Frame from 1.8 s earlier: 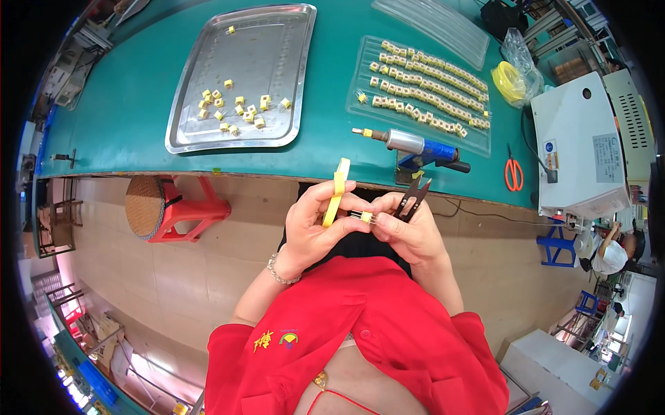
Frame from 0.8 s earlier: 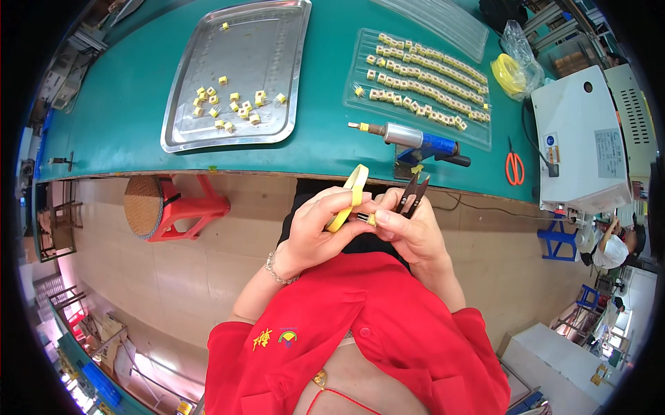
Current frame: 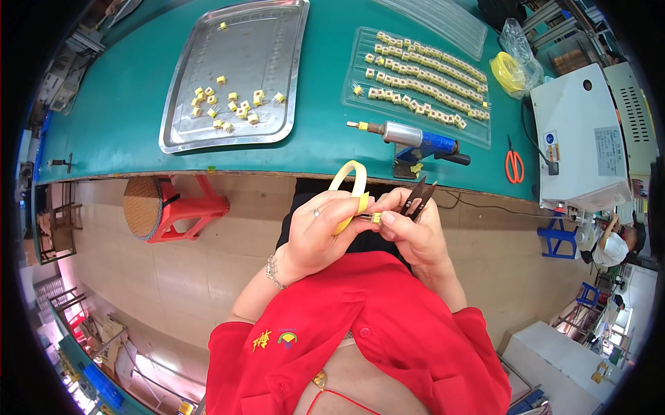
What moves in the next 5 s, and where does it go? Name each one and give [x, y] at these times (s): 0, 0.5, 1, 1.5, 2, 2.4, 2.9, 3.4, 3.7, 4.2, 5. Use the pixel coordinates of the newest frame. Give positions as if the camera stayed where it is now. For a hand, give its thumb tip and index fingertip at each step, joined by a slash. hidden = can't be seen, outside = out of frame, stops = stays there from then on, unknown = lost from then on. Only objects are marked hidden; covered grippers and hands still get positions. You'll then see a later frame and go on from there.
yellow tape roll: [348, 193] [351, 192] [344, 193] [346, 194] [343, 187] [345, 192] [342, 188] [342, 189] [341, 190] [302, 125] [314, 121]
black thread snips: [417, 200] [414, 198] [418, 195] [420, 204] [417, 203] [417, 204] [414, 202] [412, 206] [418, 198] [428, 195] [422, 187]
small yellow pinned transformer: [376, 218] [377, 220] [371, 214] [374, 216] [375, 214] [372, 214] [374, 215] [373, 214] [369, 207] [331, 128] [341, 126]
left hand: [370, 221]/[365, 202] [371, 223]/[370, 209] [365, 220]/[357, 191] [369, 223]/[359, 191] [367, 220]/[368, 198] [366, 221]/[365, 191] [368, 222]/[368, 200] [366, 220]/[365, 199] [365, 215]/[356, 188] [328, 136]/[312, 111] [334, 138]/[326, 111]
right hand: [386, 214]/[380, 212] [384, 215]/[383, 212] [392, 218]/[382, 207] [383, 223]/[383, 212] [380, 226]/[379, 210] [379, 223]/[376, 211] [379, 223]/[374, 209] [378, 223]/[373, 212] [384, 212]/[375, 204] [395, 203]/[386, 202] [392, 195]/[383, 194]

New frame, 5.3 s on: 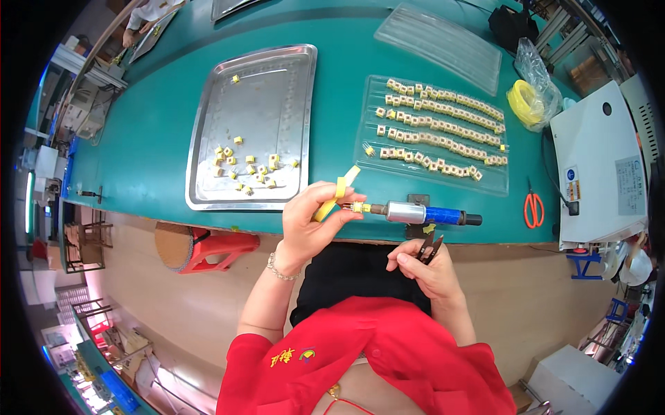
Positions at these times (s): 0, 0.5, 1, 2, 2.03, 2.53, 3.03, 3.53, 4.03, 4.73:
yellow tape roll: [335, 196] [292, 219] [358, 282] [364, 243] [364, 243] [363, 238] [362, 239] [363, 237] [366, 231] [368, 224]
black thread snips: [429, 249] [438, 262] [406, 272] [406, 175] [407, 175] [390, 158] [373, 160] [447, 213] [503, 262] [485, 238]
black winder crank handle: [472, 220] [472, 220] [472, 220] hidden hidden hidden hidden [473, 218] [483, 253] [469, 232]
left hand: [353, 212]/[346, 189] [310, 236]/[304, 214] [358, 295]/[374, 274] [367, 263]/[380, 237] [367, 263]/[380, 238] [365, 258]/[376, 234] [365, 256]/[375, 233] [359, 251]/[369, 226] [358, 243]/[358, 211] [357, 231]/[362, 207]
right hand: [401, 257]/[393, 255] [400, 270]/[397, 264] [375, 276]/[373, 274] [374, 190]/[382, 191] [374, 190]/[382, 191] [368, 197]/[376, 196] [366, 198]/[371, 197] [475, 203]/[471, 199] [485, 253]/[489, 238] [467, 230]/[469, 226]

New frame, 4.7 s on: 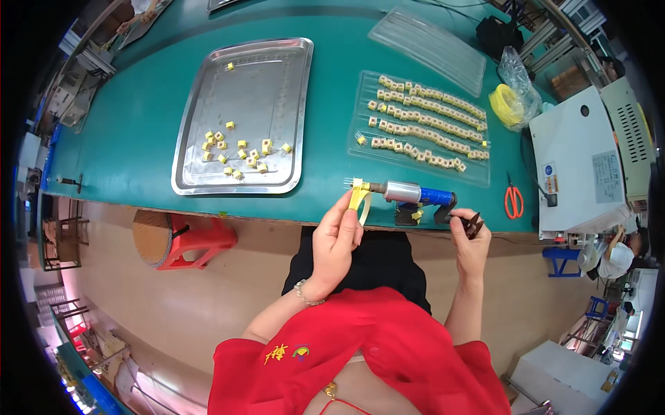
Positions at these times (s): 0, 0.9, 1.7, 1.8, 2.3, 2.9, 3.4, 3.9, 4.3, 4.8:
yellow tape roll: [362, 207] [365, 234] [361, 217] [355, 218] [351, 216] stops
black thread snips: [472, 224] [477, 191] [396, 186] [396, 189] [394, 177] [405, 197] [407, 181] [401, 167] [402, 178] [401, 175]
black winder crank handle: [457, 217] [466, 185] hidden hidden hidden hidden hidden hidden hidden hidden
left hand: [352, 214]/[355, 191] [355, 224]/[360, 205] [362, 197]/[358, 179] [362, 196]/[359, 181] [362, 193]/[361, 181] [363, 195]/[361, 182] [363, 196]/[361, 180] [364, 195]/[361, 182] [363, 195]/[361, 182] [357, 193]/[359, 180]
right hand: [454, 217]/[456, 213] [458, 181]/[463, 172] [386, 183]/[377, 168] [385, 185]/[376, 172] [375, 185]/[378, 176] [388, 193]/[374, 184] [386, 189]/[376, 175] [376, 190]/[378, 186] [377, 185]/[377, 182] [377, 190]/[375, 182]

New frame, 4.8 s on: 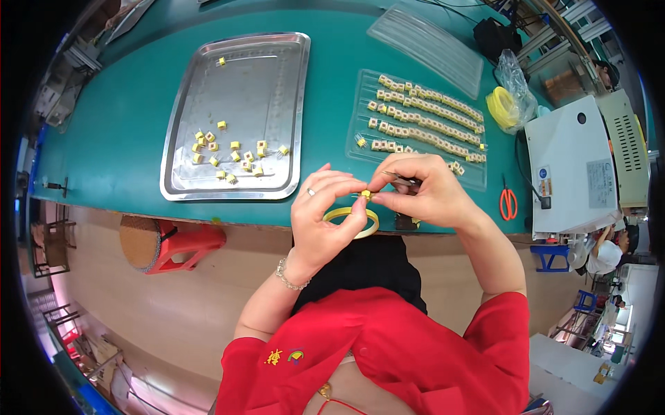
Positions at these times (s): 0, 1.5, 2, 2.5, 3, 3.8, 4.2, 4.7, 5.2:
yellow tape roll: [351, 223] [356, 222] [350, 230] [355, 221] [357, 218] [363, 216] [354, 229] [352, 251] [314, 199]
black thread snips: [405, 183] hidden [482, 244] [506, 195] [515, 233] [472, 245] [485, 230] [384, 200] [429, 206]
black winder crank handle: hidden [460, 208] [464, 240] [483, 178] [493, 216] [455, 236] [457, 210] stops
left hand: [360, 200]/[362, 188] [350, 237]/[352, 206] [350, 239]/[343, 206] [352, 235]/[346, 205] [352, 228]/[349, 197] [354, 206]/[362, 191] [355, 214]/[367, 202] [355, 217]/[373, 214] [345, 212]/[327, 178]
right hand: [382, 199]/[379, 190] [461, 192]/[457, 188] [470, 231]/[462, 227] [490, 176]/[488, 165] [500, 210]/[494, 204] [458, 229]/[452, 226] [471, 231]/[477, 210] [401, 208]/[398, 185] [428, 212]/[433, 188]

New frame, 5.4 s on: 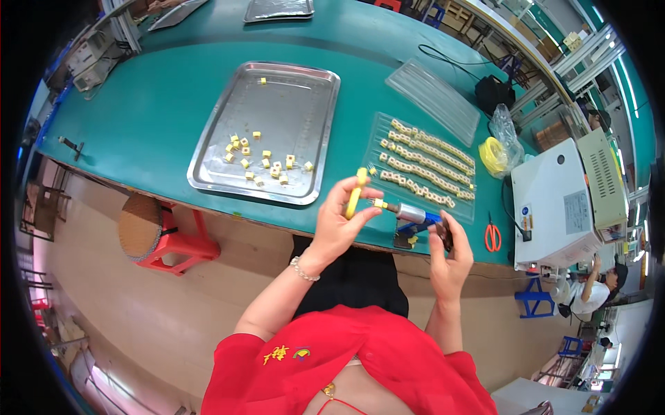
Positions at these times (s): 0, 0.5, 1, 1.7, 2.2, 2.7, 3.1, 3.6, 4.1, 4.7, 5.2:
yellow tape roll: [355, 194] [232, 153] [243, 152] [373, 257] [361, 264] [362, 259] [362, 254] stops
black thread snips: [445, 234] [471, 241] [454, 208] [427, 265] [420, 275] [417, 268] [416, 262] [418, 258] [417, 256] [422, 262] [422, 264]
small yellow pinned transformer: [378, 203] hidden hidden [295, 156] stops
small yellow pinned transformer: [451, 204] [451, 204] [450, 203] [393, 277] [380, 283] [383, 280] [383, 270] [385, 272] [383, 272] [382, 269] [383, 265]
left hand: [376, 212]/[365, 180] [249, 158]/[238, 139] [253, 153]/[247, 139] [380, 285]/[382, 246] [369, 286]/[367, 255] [372, 282]/[375, 267] [369, 272]/[372, 259] [373, 273]/[375, 265] [371, 274]/[375, 266] [370, 272]/[370, 250] [374, 271]/[375, 255]
right hand: [434, 234]/[442, 213] [464, 233]/[469, 229] [448, 207]/[454, 201] [401, 277]/[402, 255] [389, 284]/[385, 275] [386, 282]/[388, 277] [385, 270]/[390, 267] [390, 273]/[390, 267] [389, 273]/[388, 266] [386, 277]/[388, 266] [383, 274]/[387, 262]

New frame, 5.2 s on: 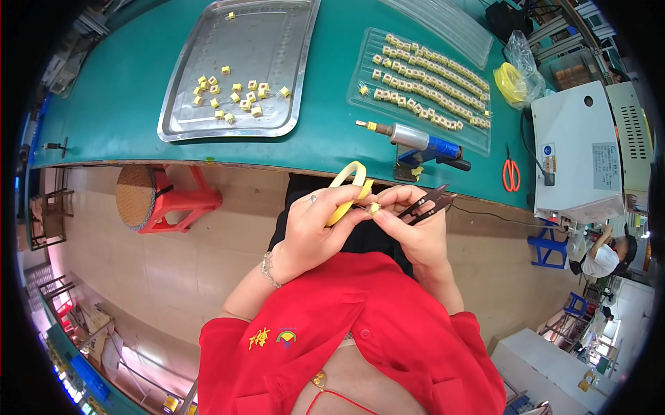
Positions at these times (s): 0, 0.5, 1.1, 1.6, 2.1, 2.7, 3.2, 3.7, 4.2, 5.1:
black thread snips: [426, 204] [426, 208] [429, 206] [416, 203] [425, 201] [418, 198] [417, 195] [415, 196] [425, 205] [427, 204]
left hand: [366, 214]/[363, 194] [368, 215]/[361, 194] [369, 222]/[357, 193] [362, 219]/[352, 187] [360, 218]/[352, 184] [367, 222]/[367, 201] [365, 221]/[362, 198] [369, 223]/[370, 206] [367, 221]/[362, 191] [368, 216]/[365, 196]
right hand: [378, 218]/[383, 201] [381, 216]/[386, 203] [384, 209]/[383, 198] [381, 211]/[372, 212] [383, 212]/[384, 200] [378, 214]/[381, 202] [382, 213]/[379, 201] [380, 216]/[382, 206] [386, 223]/[386, 200] [384, 219]/[383, 198]

